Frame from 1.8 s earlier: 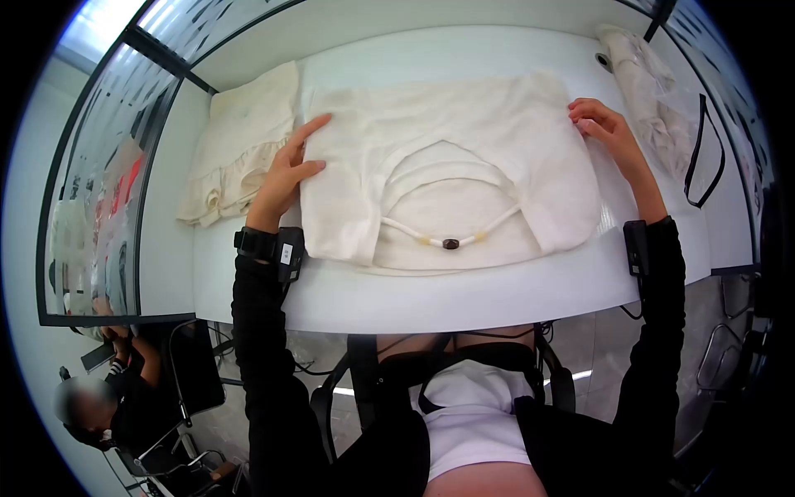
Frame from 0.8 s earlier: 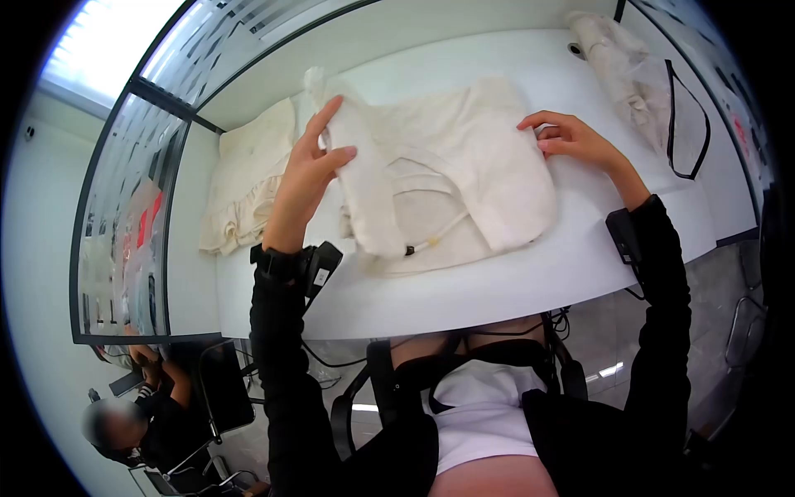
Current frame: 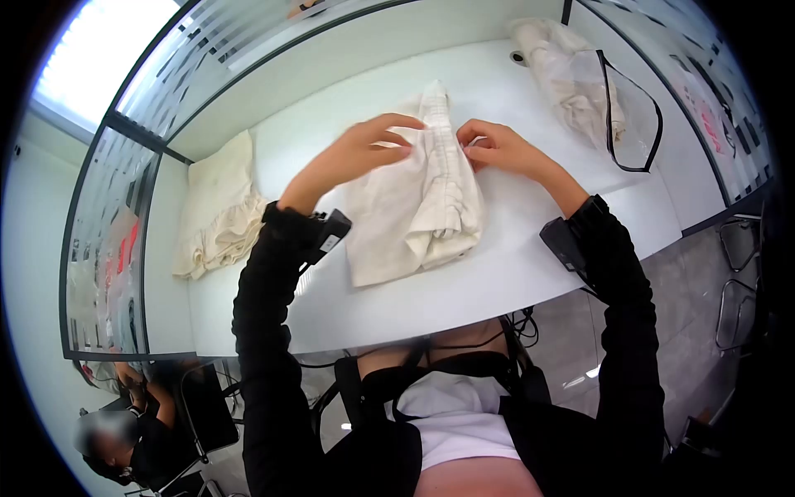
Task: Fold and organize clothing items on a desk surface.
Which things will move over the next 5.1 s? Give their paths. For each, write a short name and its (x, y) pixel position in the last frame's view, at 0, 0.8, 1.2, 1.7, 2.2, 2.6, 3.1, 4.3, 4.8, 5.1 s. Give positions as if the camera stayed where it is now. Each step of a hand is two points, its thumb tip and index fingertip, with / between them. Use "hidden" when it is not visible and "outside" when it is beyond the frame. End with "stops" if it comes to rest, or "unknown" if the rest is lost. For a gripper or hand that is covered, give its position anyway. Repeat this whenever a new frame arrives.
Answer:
cream T-shirt with black script: (416, 196) (408, 196) (389, 193) (393, 190) (398, 218) (403, 205) (405, 220) (356, 212) (386, 222) (385, 222)
left hand: (405, 153)/(420, 129) (350, 179)/(363, 182) (345, 190)/(350, 167) (343, 191)/(351, 178) (341, 195)/(347, 200) (320, 183)/(320, 177) (357, 215)/(365, 173) (250, 150)/(252, 128) (308, 191)/(306, 180) (299, 192)/(309, 168)
right hand: (468, 150)/(459, 143) (414, 149)/(425, 159) (408, 173)/(409, 136) (434, 173)/(413, 148) (440, 185)/(430, 194) (439, 164)/(408, 130) (436, 186)/(402, 151) (481, 124)/(472, 118) (450, 167)/(453, 166) (453, 217)/(448, 206)

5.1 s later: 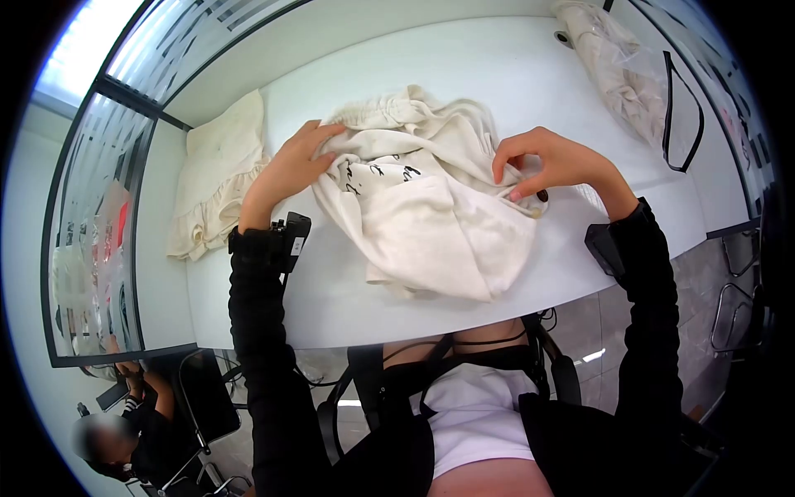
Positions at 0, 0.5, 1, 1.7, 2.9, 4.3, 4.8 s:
cream T-shirt with black script: (429, 196) (427, 149) (439, 151) (448, 159) (443, 179) (464, 177) (479, 205)
left hand: (327, 156)/(339, 129) (298, 166)/(291, 97) (289, 130)/(286, 97) (364, 136)/(367, 129) (347, 137)/(351, 139) (466, 254)/(486, 242) (396, 238)/(365, 230)
right hand: (516, 197)/(510, 184) (536, 99)/(536, 99) (559, 82)/(551, 80) (529, 165)/(524, 164) (539, 284)/(484, 275) (535, 309)/(479, 288) (567, 164)/(550, 135)

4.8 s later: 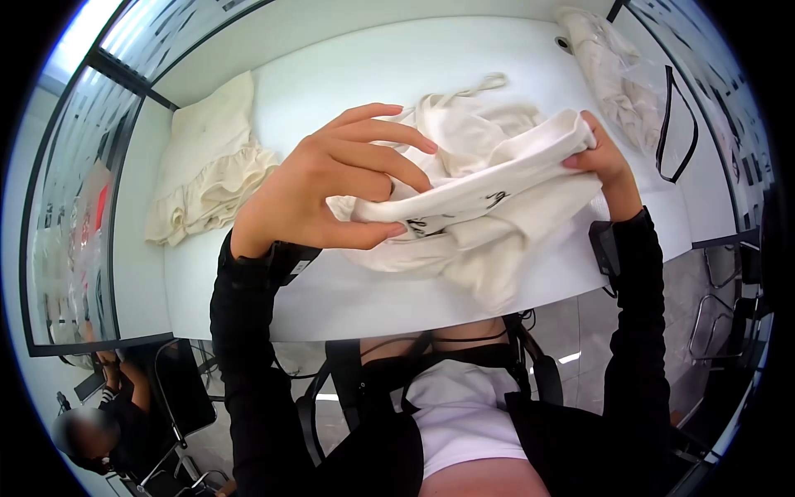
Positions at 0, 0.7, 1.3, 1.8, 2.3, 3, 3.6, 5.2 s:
cream T-shirt with black script: (472, 199) (441, 189) (454, 194) (444, 196) (439, 196) (442, 196) (433, 179) hidden
left hand: (391, 226)/(359, 216) (344, 215)/(335, 185) (330, 256)/(358, 172) (361, 438)/(368, 419) (360, 473)/(358, 457) (375, 204)/(403, 126) (321, 86)/(328, 86) unknown
right hand: (563, 164)/(548, 134) (604, 97)/(599, 80) (599, 82)/(583, 79) (596, 83)/(580, 79) (587, 86)/(573, 85) (580, 88)/(568, 88) (568, 90)/(562, 95) unknown

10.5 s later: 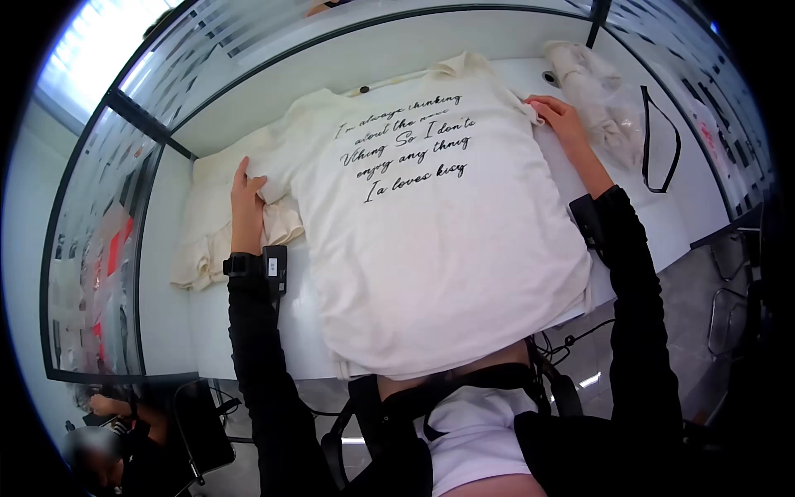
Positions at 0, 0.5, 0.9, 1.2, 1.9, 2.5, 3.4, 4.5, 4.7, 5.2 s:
right hand: (535, 104)/(528, 102) (539, 98)/(538, 87) (534, 96)/(543, 63) (508, 115)/(501, 69) (514, 101)/(503, 95) (481, 77)/(475, 75) (459, 120)/(463, 106) (418, 68)/(400, 63) (426, 65)/(421, 62) (470, 26)/(463, 27)

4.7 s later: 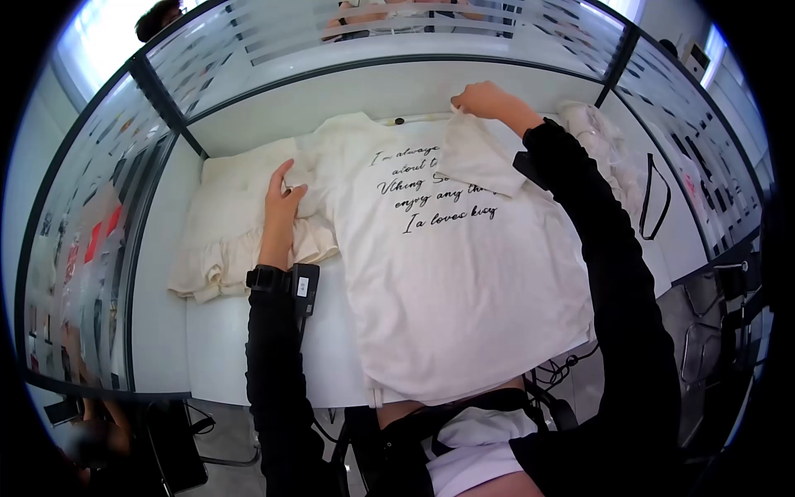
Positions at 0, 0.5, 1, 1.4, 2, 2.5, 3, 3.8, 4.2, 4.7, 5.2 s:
left hand: (304, 189)/(296, 164) (306, 187)/(294, 161) (306, 188)/(293, 158) (315, 184)/(299, 139) (382, 211)/(395, 187) (321, 175)/(325, 144) (341, 128)/(336, 128) (352, 126)/(341, 113) (339, 184)/(326, 174) (329, 205)/(330, 199) (319, 201)/(327, 197)
right hand: (464, 109)/(459, 106) (506, 79)/(499, 79) (493, 119)/(492, 110) (529, 168)/(524, 170) (539, 170)/(530, 174) stops

